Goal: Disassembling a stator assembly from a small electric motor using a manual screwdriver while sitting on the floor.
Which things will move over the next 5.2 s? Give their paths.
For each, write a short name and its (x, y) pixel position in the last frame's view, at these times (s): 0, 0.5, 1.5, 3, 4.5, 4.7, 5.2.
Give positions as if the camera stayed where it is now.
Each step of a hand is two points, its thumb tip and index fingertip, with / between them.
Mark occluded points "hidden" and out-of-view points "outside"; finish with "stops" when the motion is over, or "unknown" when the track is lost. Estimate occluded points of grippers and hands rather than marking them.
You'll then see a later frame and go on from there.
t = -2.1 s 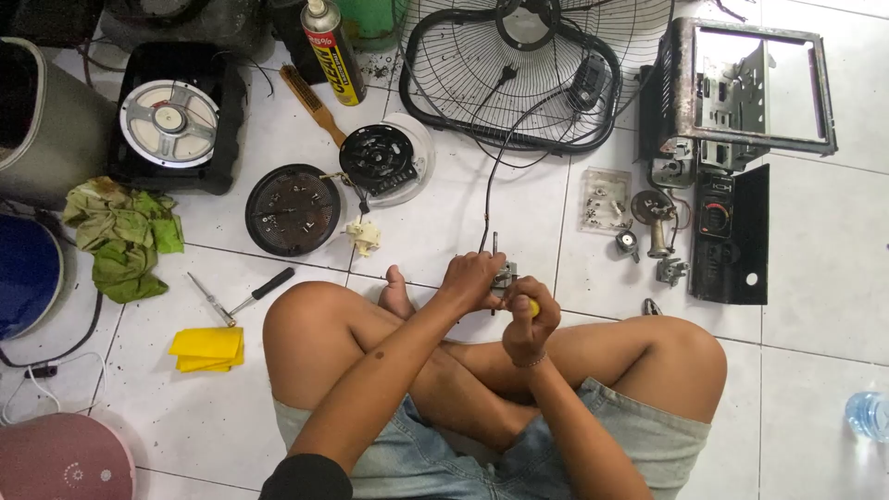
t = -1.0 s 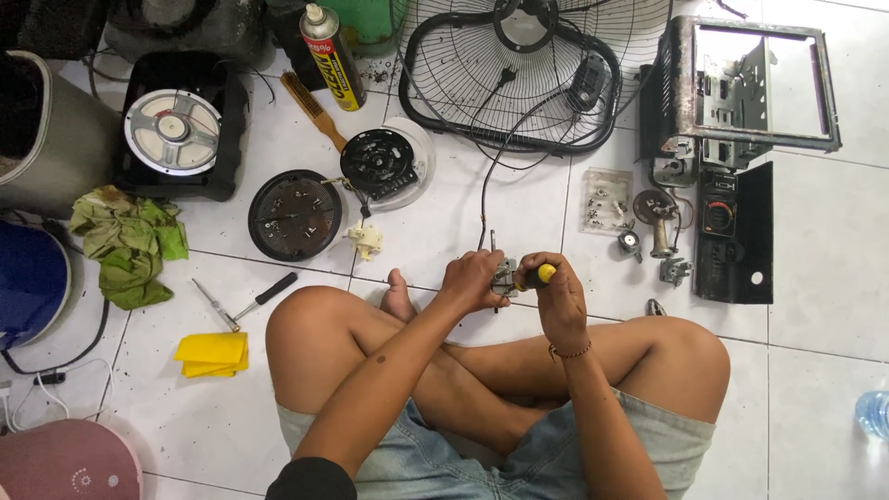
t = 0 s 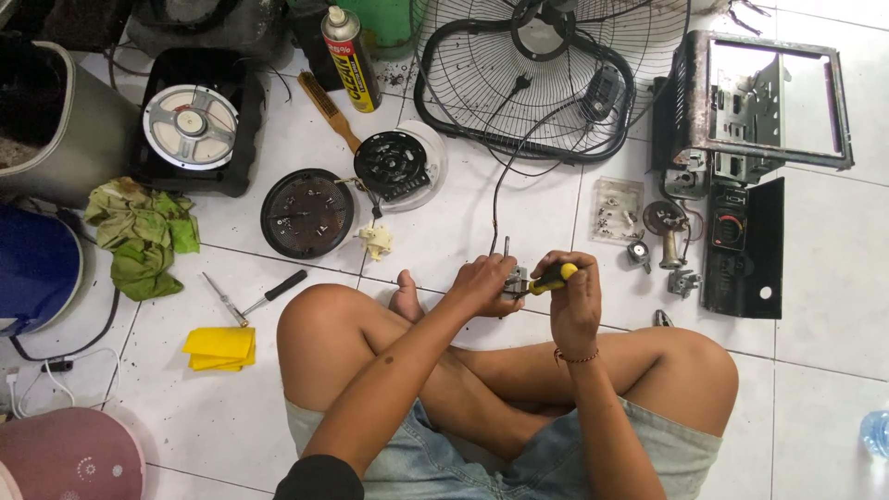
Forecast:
yellow and black screwdriver: (553, 278) (549, 276) (543, 280) (550, 277) (550, 286) (548, 289) (535, 289)
left hand: (516, 302)/(508, 272) (518, 303)/(508, 273) (520, 299)/(507, 276) (464, 278)/(465, 277) (536, 288)/(561, 250) (546, 318)/(561, 251) (551, 303)/(537, 282)
right hand: (588, 270)/(567, 258) (579, 257)/(558, 256) (573, 272)/(549, 259) (577, 269)/(562, 257) (564, 287)/(549, 273) (566, 292)/(551, 274) (539, 299)/(551, 277)

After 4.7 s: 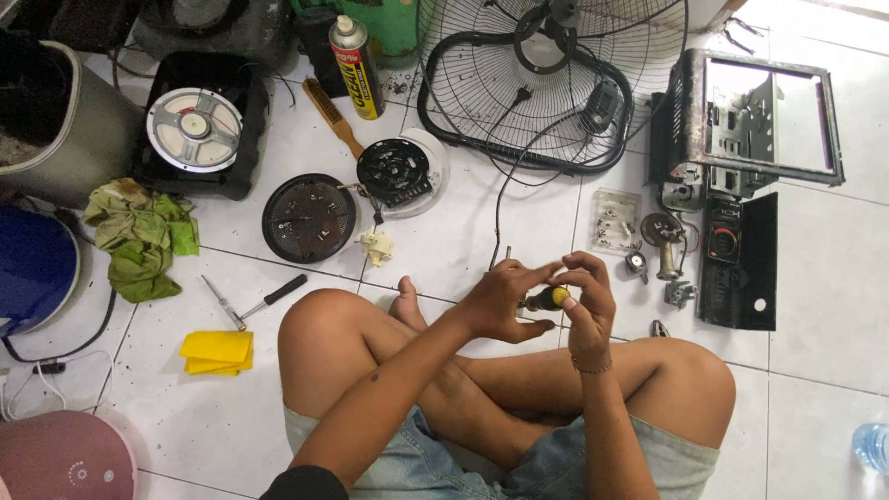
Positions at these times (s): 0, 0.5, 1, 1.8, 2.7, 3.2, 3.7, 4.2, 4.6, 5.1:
left hand: (545, 327)/(560, 261) (549, 313)/(536, 292) (541, 313)/(545, 292) (545, 313)/(543, 293) (545, 308)/(534, 298) (543, 315)/(533, 296) (542, 311)/(534, 301) (544, 313)/(532, 300) (540, 312)/(526, 302) (539, 315)/(532, 294)
right hand: (565, 301)/(550, 283) (538, 308)/(550, 287) (545, 299)/(551, 286) (549, 298)/(551, 288) (561, 291)/(556, 276) (561, 294)/(553, 289) (564, 291)/(545, 286) (561, 293)/(546, 290) (565, 288)/(548, 288) (553, 297)/(558, 286)

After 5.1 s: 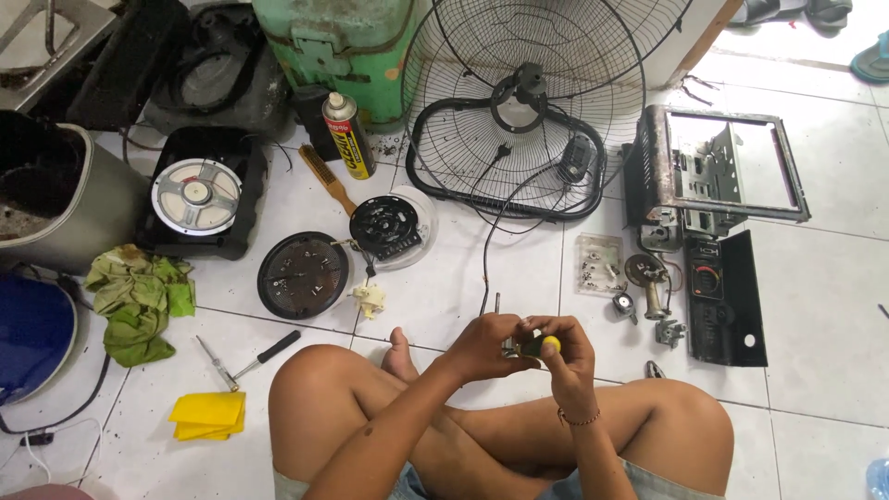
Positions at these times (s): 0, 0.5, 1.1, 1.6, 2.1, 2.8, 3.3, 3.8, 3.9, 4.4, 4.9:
left hand: (531, 366)/(522, 345) (526, 362)/(525, 350) (527, 361)/(532, 348) (532, 368)/(529, 347) (534, 366)/(528, 351) (538, 367)/(525, 350) (531, 359)/(520, 351) (536, 354)/(524, 340) (532, 357)/(524, 340) (539, 355)/(533, 346) (544, 366)/(546, 349)

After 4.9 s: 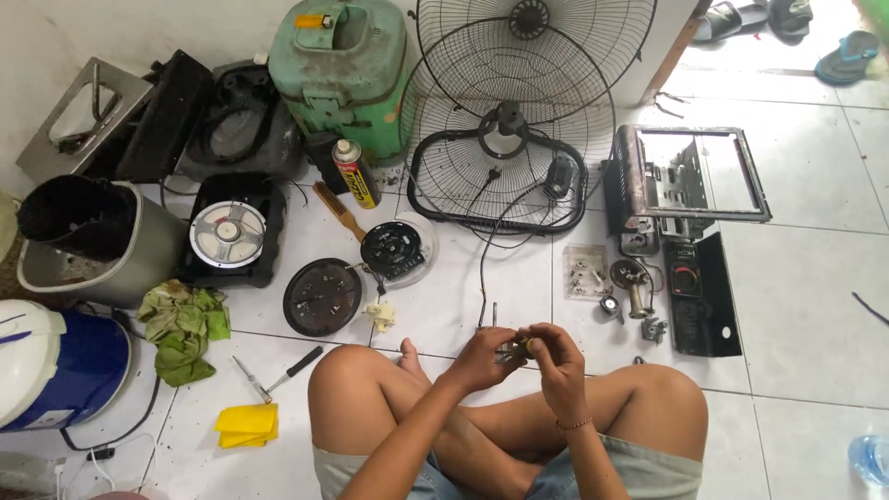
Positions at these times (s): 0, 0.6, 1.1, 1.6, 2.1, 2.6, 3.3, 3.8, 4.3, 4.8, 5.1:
right hand: (533, 344)/(532, 329) (519, 354)/(519, 341) (522, 350)/(518, 336) (514, 352)/(523, 336) (522, 348)/(521, 331) (514, 348)/(526, 324) (519, 348)/(520, 335) (519, 352)/(527, 333) (523, 349)/(522, 326) stops

